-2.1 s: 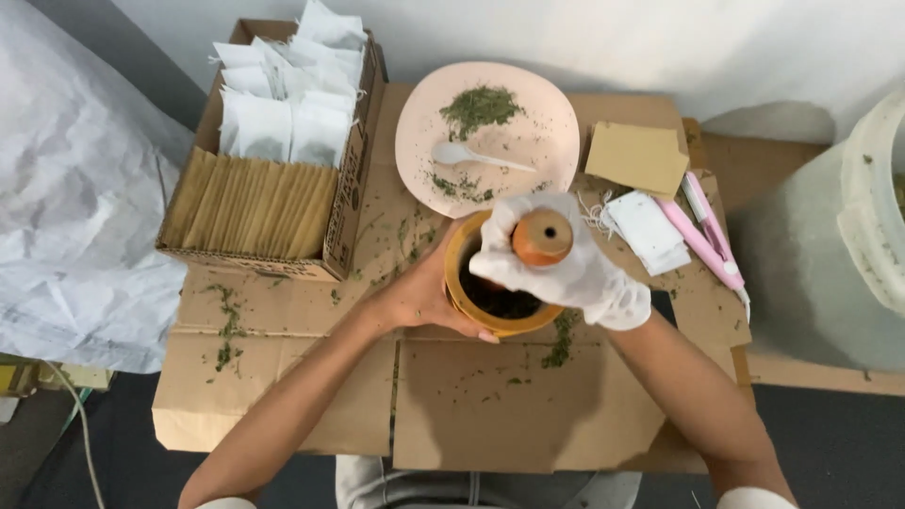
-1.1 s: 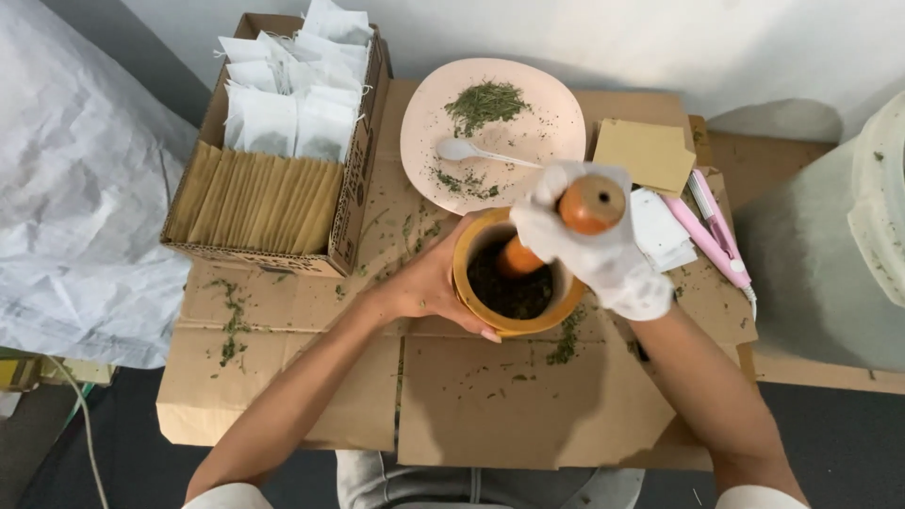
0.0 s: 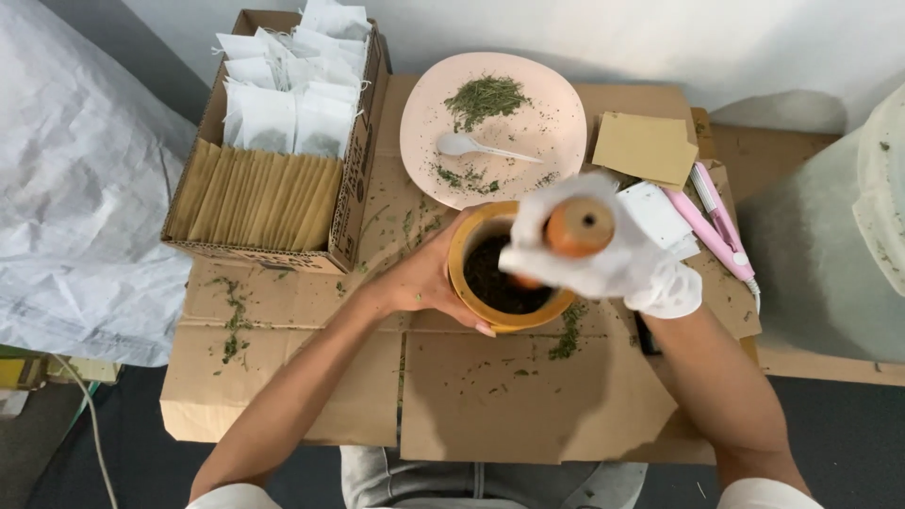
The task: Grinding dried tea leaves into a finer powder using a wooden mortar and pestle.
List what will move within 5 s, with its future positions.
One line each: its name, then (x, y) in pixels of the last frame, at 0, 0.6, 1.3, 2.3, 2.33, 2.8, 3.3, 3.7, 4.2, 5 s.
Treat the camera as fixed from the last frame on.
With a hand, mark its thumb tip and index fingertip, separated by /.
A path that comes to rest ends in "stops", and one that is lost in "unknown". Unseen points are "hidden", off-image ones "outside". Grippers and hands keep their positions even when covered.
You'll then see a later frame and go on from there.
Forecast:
wooden pestle: (549, 254) (528, 238) (547, 239) (552, 218) (547, 221) (552, 218) (563, 216) (545, 240) (542, 249) (556, 245)
left hand: (487, 333)/(509, 210) (484, 330)/(506, 209) (484, 332)/(503, 206) (550, 288)/(518, 236) (643, 270)/(598, 205) (696, 228)/(705, 172) (507, 235)/(497, 165) (501, 331)/(509, 212) (494, 321)/(498, 210) (496, 319)/(499, 208)
right hand: (506, 258)/(533, 262) (497, 232)/(518, 233) (490, 234)/(521, 239) (536, 160)/(555, 167) (532, 163)/(551, 170) (537, 163)/(550, 165) (541, 167)/(556, 182) (509, 217)/(530, 221) (507, 236)/(533, 235) (504, 247)/(531, 245)

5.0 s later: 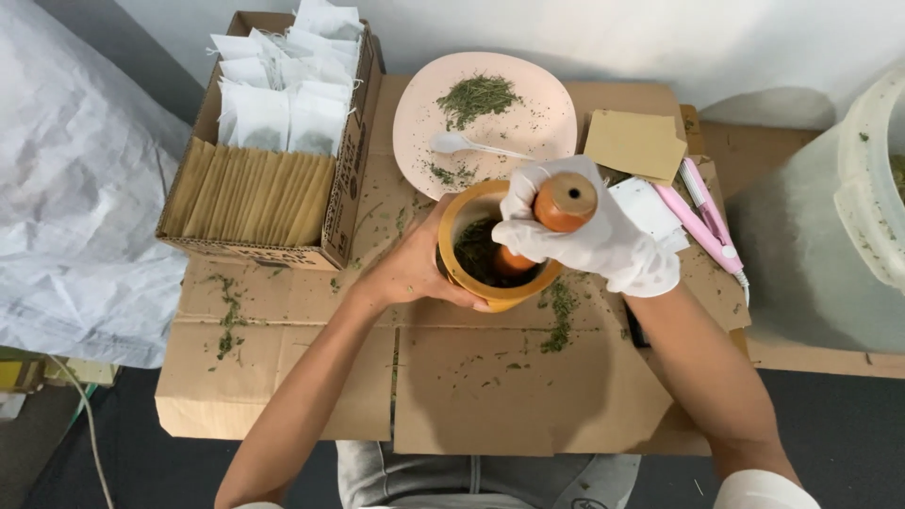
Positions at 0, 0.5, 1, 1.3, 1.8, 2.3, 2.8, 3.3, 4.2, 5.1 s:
wooden pestle: (537, 233) (529, 208) (515, 241) (525, 221) (518, 200) (526, 200) (514, 237) (524, 241) (537, 243) (538, 206)
right hand: (488, 237)/(514, 235) (494, 199)/(521, 206) (467, 237)/(494, 242) (488, 207)/(516, 221) (489, 170)/(509, 185) (491, 185)/(512, 196) (475, 225)/(503, 233) (475, 239)/(504, 244) (492, 237)/(522, 236) (495, 195)/(515, 200)

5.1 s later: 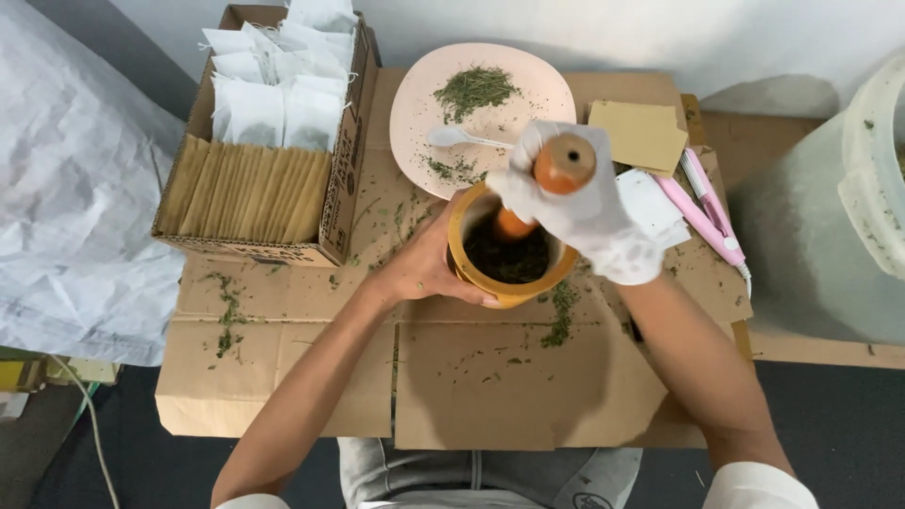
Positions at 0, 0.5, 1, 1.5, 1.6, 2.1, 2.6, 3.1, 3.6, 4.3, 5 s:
wooden pestle: (536, 198) (519, 215) (536, 218) (538, 202) (518, 230) (530, 249) (540, 214) (544, 227) (541, 210) (511, 205) (521, 215)
left hand: (496, 302)/(498, 187) (496, 307)/(499, 186) (495, 302)/(500, 183) (494, 305)/(498, 191) (494, 309)/(500, 193) (488, 307)/(495, 196) (490, 309)/(501, 199) (497, 313)/(512, 199) (495, 304)/(501, 191) stops
right hand: (493, 188)/(513, 192) (478, 205)/(501, 219) (492, 205)/(517, 208) (493, 204)/(522, 205) (478, 225)/(501, 227) (484, 268)/(501, 259) (489, 201)/(511, 215) (483, 188)/(519, 212) (485, 195)/(512, 205) (461, 218)/(491, 229) (483, 184)/(511, 198)

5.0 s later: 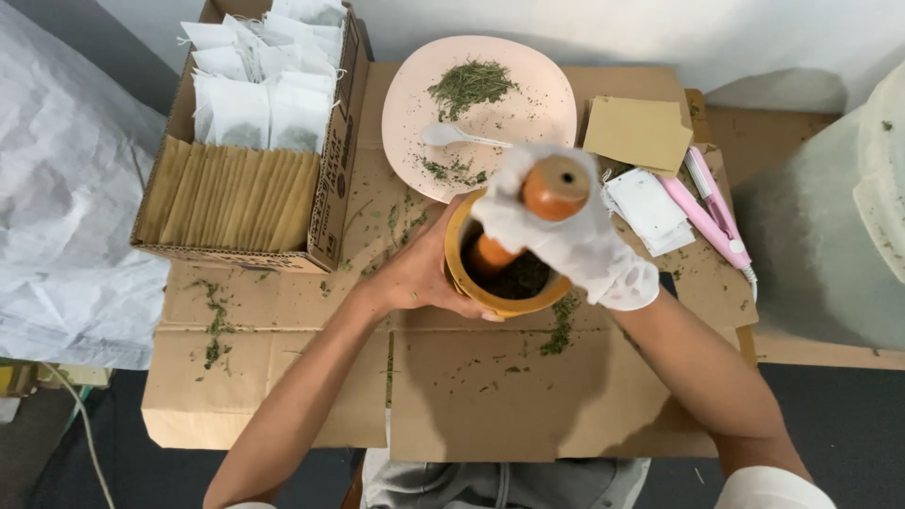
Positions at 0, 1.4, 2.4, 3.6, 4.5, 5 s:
wooden pestle: (520, 226) (523, 235) (536, 221) (543, 213) (571, 257) (506, 219)
right hand: (480, 192)/(509, 208) (478, 220)/(506, 231) (494, 219)/(520, 201) (496, 196)/(516, 228) (502, 237)/(524, 253) (453, 172)/(484, 216)

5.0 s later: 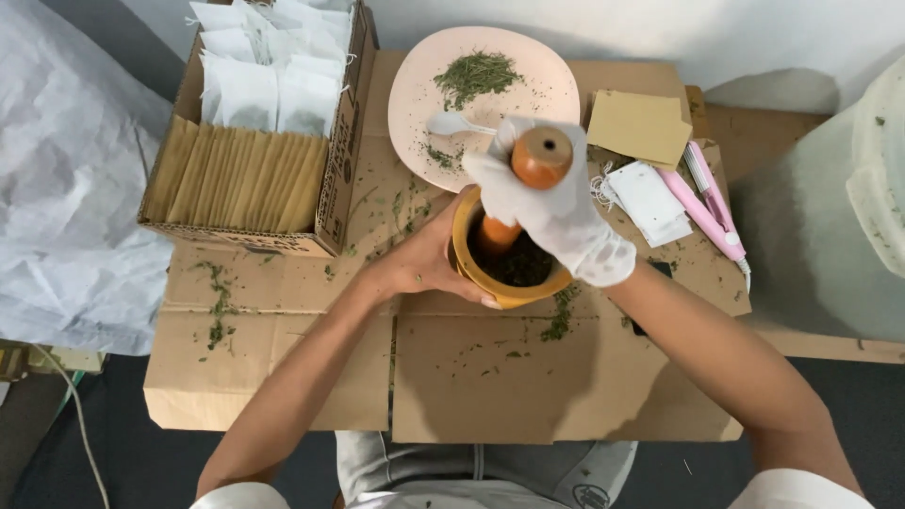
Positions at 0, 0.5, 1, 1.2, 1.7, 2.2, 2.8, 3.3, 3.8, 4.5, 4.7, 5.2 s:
wooden pestle: (516, 202) (557, 239) (533, 234) (582, 238) (524, 195) (561, 244) (532, 245) (555, 223) (585, 264) (533, 243) (565, 271) (517, 225)
left hand: (490, 308)/(506, 189) (492, 311)/(514, 194) (489, 310)/(512, 196) (493, 309)/(515, 195) (488, 312)/(511, 193) (495, 311)/(517, 191) (488, 316)/(511, 196) (485, 313)/(510, 198) (497, 320)/(523, 204) (487, 320)/(508, 197) (498, 323)/(522, 202) (486, 325)/(510, 205)
right hand: (466, 155)/(494, 199) (513, 189)/(546, 233) (488, 197)/(517, 231) (539, 204)/(566, 236) (477, 163)/(495, 187) (536, 206)/(565, 233) (515, 211)/(543, 241) (514, 206)/(542, 235) (530, 242)/(541, 259) (478, 210)/(506, 236) (512, 225)/(534, 242) (470, 183)/(494, 221)

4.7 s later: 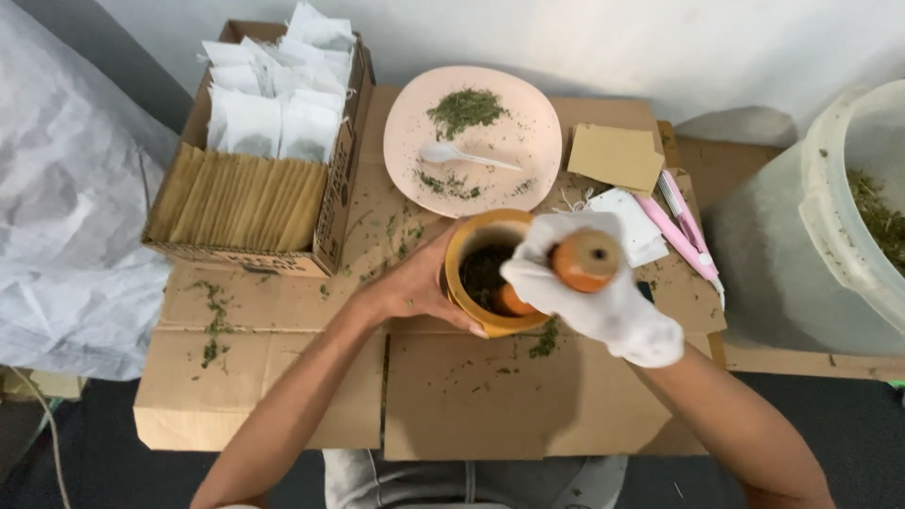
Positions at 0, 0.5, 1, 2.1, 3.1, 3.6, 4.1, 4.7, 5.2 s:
wooden pestle: (546, 284) (502, 242) (531, 264) (535, 248) (548, 265) (488, 248) (504, 270) (547, 246) (505, 236)
left hand: (485, 335)/(507, 222) (474, 338)/(496, 226) (477, 335)/(500, 227) (486, 334)/(504, 227) (462, 327)/(483, 219) (469, 339)/(488, 226) (477, 333)/(496, 224) (482, 341)/(507, 226) (473, 343)/(498, 224)
right hand: (497, 242)/(518, 257) (458, 203)/(480, 238) (484, 237)/(511, 258) (489, 244)/(512, 262) (584, 219)/(616, 194) (443, 227)/(475, 241) (478, 235)/(507, 254) (505, 234)/(528, 252) (465, 221)/(488, 228)

